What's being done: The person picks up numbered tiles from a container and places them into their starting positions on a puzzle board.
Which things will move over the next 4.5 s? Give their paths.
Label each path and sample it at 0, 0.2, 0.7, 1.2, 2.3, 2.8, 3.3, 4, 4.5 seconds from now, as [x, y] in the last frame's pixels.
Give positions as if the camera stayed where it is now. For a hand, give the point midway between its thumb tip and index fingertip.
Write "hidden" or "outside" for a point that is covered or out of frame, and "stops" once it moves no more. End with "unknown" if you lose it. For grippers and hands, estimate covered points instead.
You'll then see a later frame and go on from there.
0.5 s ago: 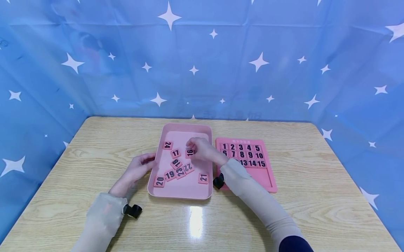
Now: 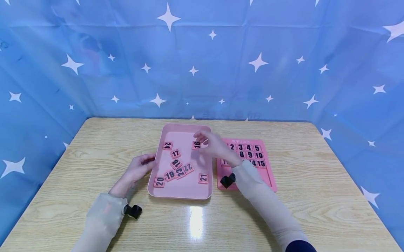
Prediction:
pink number 16 tile: [197, 145] [206, 145] [227, 162] [231, 173] [229, 171] stops
right hand: [201, 144] [209, 144] [231, 162] [234, 175] [236, 176] [233, 174] [226, 160] [182, 143] [182, 148]

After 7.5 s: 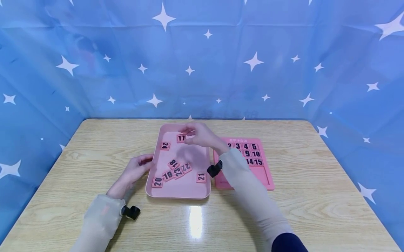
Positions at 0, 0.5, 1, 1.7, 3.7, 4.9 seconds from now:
pink number 17 tile: [181, 139] [213, 144] [233, 167] stops
right hand: [187, 137] [218, 142] [238, 166] [237, 168] unknown

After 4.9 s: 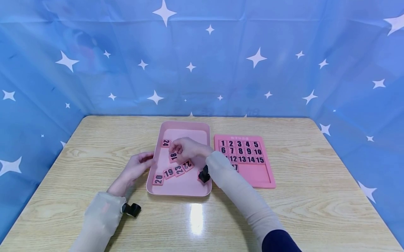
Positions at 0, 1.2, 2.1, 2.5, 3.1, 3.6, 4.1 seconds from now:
pink number 18 tile: [174, 157] [217, 135] [245, 162] [249, 169] [246, 170] stops
right hand: [178, 157] [221, 136] [252, 163] [252, 171] [250, 173] [252, 171] [251, 165]

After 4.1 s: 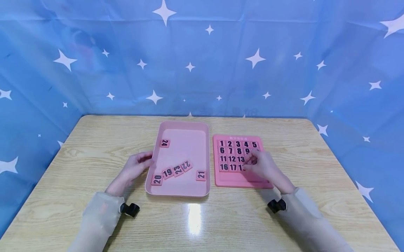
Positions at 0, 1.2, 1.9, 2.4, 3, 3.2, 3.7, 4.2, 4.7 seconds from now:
pink number 19 tile: [167, 173] [167, 173] [167, 173] [167, 173] [171, 166] [178, 160] [215, 153] [244, 161] [252, 167]
right hand: [249, 165] [175, 167] [173, 171] [173, 173] [176, 168] [184, 161] [221, 154] [250, 162] [260, 169]

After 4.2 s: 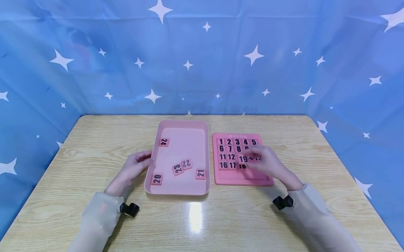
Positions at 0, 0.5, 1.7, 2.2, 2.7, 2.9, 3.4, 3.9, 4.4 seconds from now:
pink number 19 tile: [243, 159] [252, 165] stops
right hand: [250, 160] [259, 167] [244, 152] [192, 148] [165, 168] [162, 171] [164, 175] [162, 181] [162, 175]

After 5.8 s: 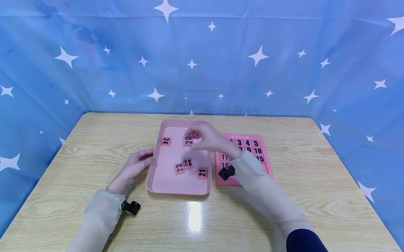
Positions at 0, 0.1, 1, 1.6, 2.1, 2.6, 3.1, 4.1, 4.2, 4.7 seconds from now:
pink number 20 tile: [187, 141] [194, 139] [259, 152] [264, 167] stops
right hand: [193, 142] [200, 141] [264, 155] [270, 168] [269, 171] [269, 171] [271, 171] [206, 164] [203, 167] [202, 173]

